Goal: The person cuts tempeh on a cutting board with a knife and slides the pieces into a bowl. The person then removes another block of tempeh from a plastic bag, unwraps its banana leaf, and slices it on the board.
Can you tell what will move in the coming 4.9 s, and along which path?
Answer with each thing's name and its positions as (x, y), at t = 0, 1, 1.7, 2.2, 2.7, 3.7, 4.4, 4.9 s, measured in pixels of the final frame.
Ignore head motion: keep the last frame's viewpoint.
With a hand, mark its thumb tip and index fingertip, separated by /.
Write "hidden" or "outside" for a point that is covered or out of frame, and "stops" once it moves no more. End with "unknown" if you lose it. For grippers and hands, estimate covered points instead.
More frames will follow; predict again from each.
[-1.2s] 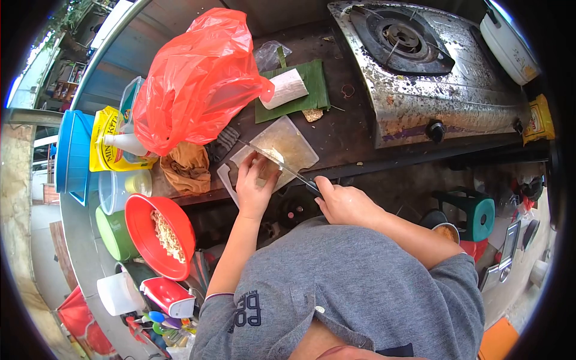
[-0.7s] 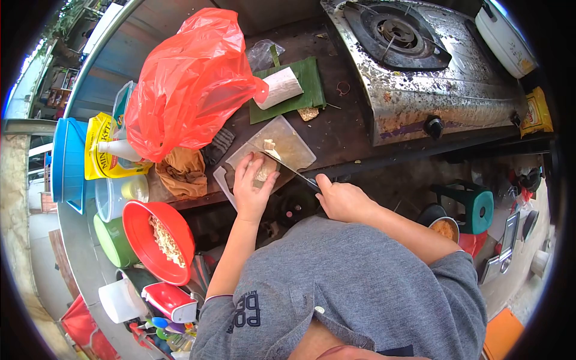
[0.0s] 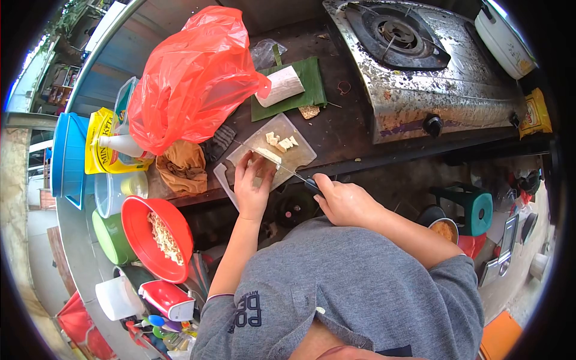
black-handled kitchen knife: (286, 169) (284, 168) (284, 170) (277, 171) (276, 175) (274, 179) (277, 166) (275, 182)
left hand: (271, 171)/(262, 160) (269, 171)/(259, 161) (273, 171)/(259, 162) (266, 173)/(255, 163) (267, 173)/(256, 164) (256, 167)/(248, 163) stops
right hand: (319, 199)/(323, 183) (317, 198)/(324, 186) (313, 198)/(320, 190) (311, 200)/(317, 189) (307, 202)/(314, 195) (304, 207)/(307, 189) (303, 193)/(309, 182) (301, 207)/(308, 198)

